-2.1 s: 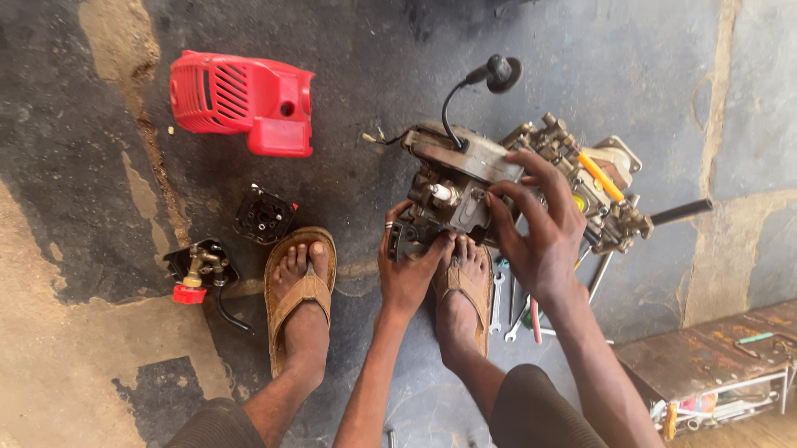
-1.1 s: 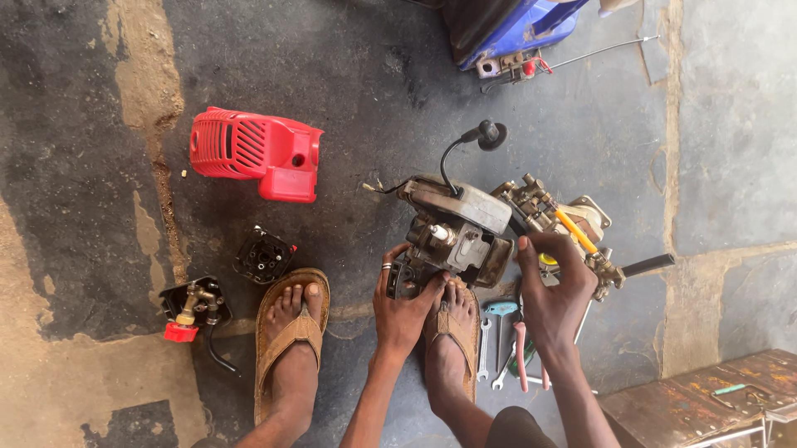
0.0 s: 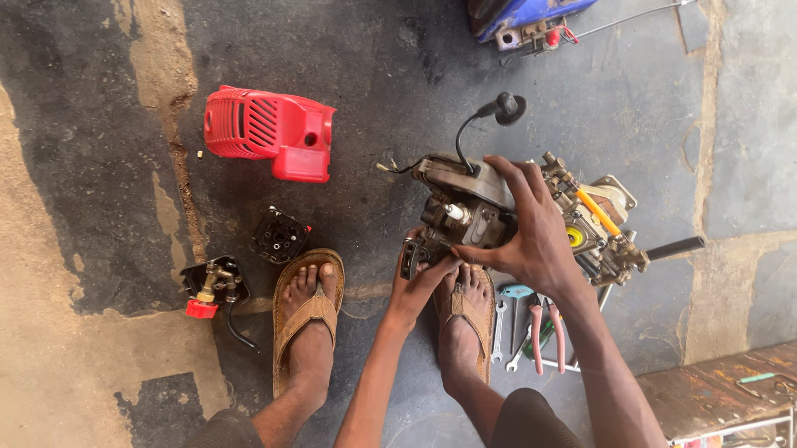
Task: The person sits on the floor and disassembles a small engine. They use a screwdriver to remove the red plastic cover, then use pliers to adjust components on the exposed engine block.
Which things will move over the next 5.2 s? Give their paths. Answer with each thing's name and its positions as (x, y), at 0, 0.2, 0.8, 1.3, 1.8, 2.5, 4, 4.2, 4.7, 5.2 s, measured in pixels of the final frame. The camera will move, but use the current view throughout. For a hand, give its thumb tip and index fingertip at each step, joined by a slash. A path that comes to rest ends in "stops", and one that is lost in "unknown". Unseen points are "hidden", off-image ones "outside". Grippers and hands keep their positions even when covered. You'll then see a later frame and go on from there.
small engine block with spark plug lead: (462, 212) (455, 217) (407, 244) (430, 218) (449, 211) (457, 197) (439, 194) (440, 197) (450, 204) (459, 222)
teal T-handle screwdriver: (516, 292) (516, 292) (516, 292) (516, 292) (516, 292) (513, 272) (697, 418) outside (775, 360) (592, 225)
left hand: (458, 256)/(439, 227) (459, 266)/(447, 248) (472, 277)/(424, 273) (490, 273)/(437, 251) (461, 223)/(428, 179) (468, 219)/(425, 152) (452, 194)/(445, 167) (451, 197)/(445, 173) (458, 221)/(458, 179) (463, 242)/(465, 200)
right hand: (455, 253)/(489, 154) (454, 263)/(474, 160) (410, 283)/(385, 195) (450, 206)/(431, 154) (443, 201)/(419, 146) (506, 282)/(507, 261) (602, 345)/(596, 323) (702, 370)/(687, 340) (589, 238)/(589, 214) (535, 183)/(533, 177)

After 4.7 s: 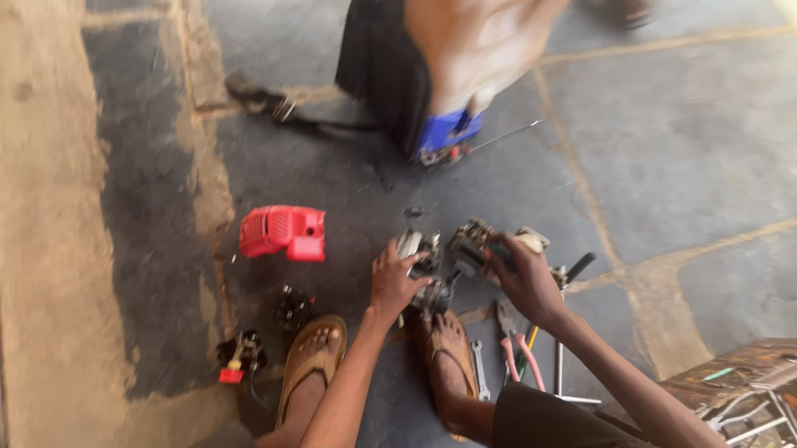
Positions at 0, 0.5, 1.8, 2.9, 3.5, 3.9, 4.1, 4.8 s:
small engine block with spark plug lead: (423, 270) (432, 281) (435, 279) (433, 283) (432, 270) stops
teal T-handle screwdriver: (501, 253) (472, 242) hidden (461, 269) (463, 255) stops
left hand: (432, 281)/(425, 253) (438, 295)/(433, 265) (428, 286)/(437, 263) (429, 277)/(436, 264) (428, 276)/(439, 255) stops
right hand: (486, 255)/(486, 244) (463, 239)/(463, 236) (462, 254)/(462, 255) (463, 276)/(432, 254) (483, 284)/(438, 276) (471, 269)/(451, 240) (475, 279)/(456, 272) (466, 286)/(462, 254)

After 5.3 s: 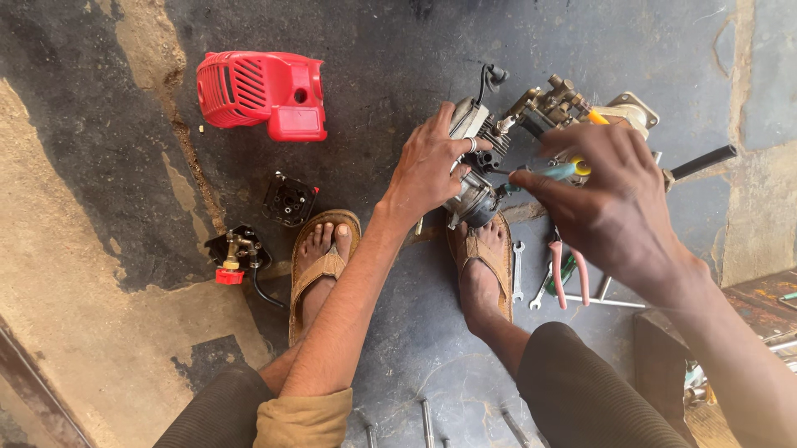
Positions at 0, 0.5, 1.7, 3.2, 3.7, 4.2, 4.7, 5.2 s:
teal T-handle screwdriver: (548, 175) (546, 169) (549, 178) (548, 161) (544, 162) (530, 173) (529, 177) (535, 178)
right hand: (552, 189)/(517, 172) (547, 224)/(537, 213) (562, 194)/(534, 172) (535, 192)/(552, 157) (513, 220)/(501, 172) (560, 185)/(523, 166) (551, 197)/(537, 163) (548, 201)/(534, 164)

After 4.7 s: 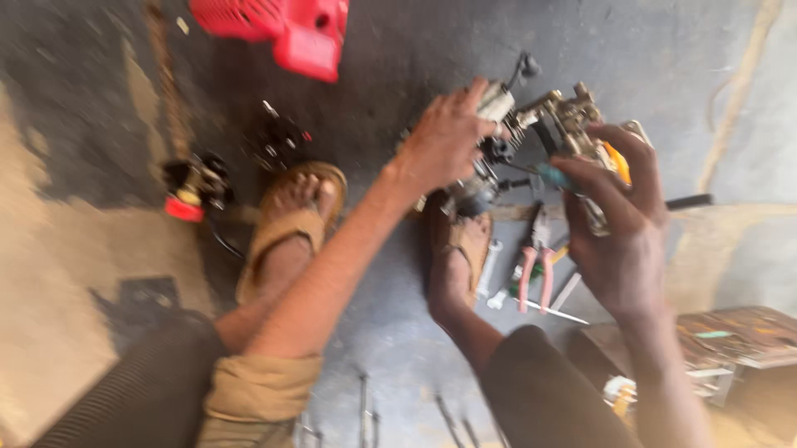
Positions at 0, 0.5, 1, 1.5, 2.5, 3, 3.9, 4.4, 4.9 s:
teal T-handle screwdriver: (552, 175) (559, 177) (580, 177) (568, 171) (562, 158) (577, 167) (576, 176) stops
right hand: (568, 199)/(566, 162) (565, 203)/(564, 163) (572, 198)/(574, 158) (563, 203)/(564, 169) (567, 203)/(557, 165) (562, 205)/(573, 175) (570, 189)/(563, 176) stops

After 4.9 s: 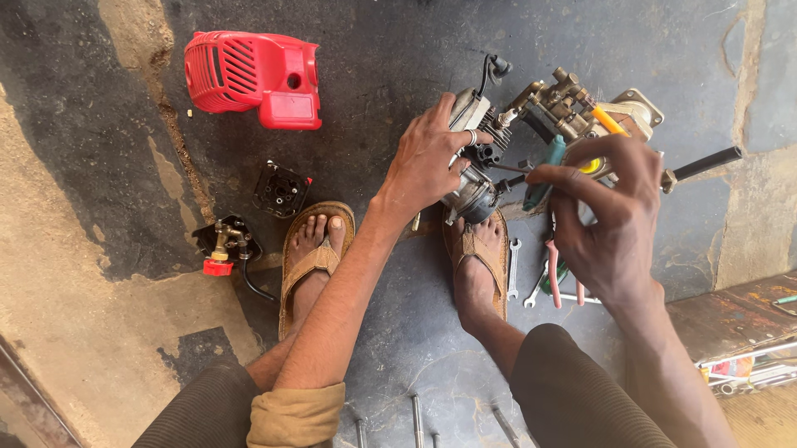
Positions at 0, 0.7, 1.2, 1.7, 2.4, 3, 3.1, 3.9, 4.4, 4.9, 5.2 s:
small engine block with spark plug lead: (476, 156) (472, 162) (474, 152) (464, 173) (462, 176) (461, 171) (464, 170) (460, 167) (457, 178) stops
teal T-handle screwdriver: (544, 171) (525, 175) (518, 171) (504, 188) (512, 199) (511, 192) (514, 198) (517, 193) (508, 201) (511, 200) (514, 197)
left hand: (466, 162)/(488, 137) (467, 169)/(491, 141) (474, 172)/(489, 143) (460, 183)/(484, 156) (453, 183)/(475, 154) (453, 178)/(475, 151) (453, 178)/(475, 150) (453, 177)/(471, 150) (450, 187)/(471, 157) (453, 185)/(473, 156) (454, 182)/(474, 155)
right hand: (548, 189)/(533, 175) (513, 200)/(550, 138) (516, 183)/(531, 176) (497, 201)/(505, 181) (498, 197)/(505, 189) (491, 190)/(499, 181) (487, 190)/(505, 182) (502, 187)/(503, 182) (483, 196)/(498, 190) (491, 195)/(498, 190) (494, 194)/(497, 184)

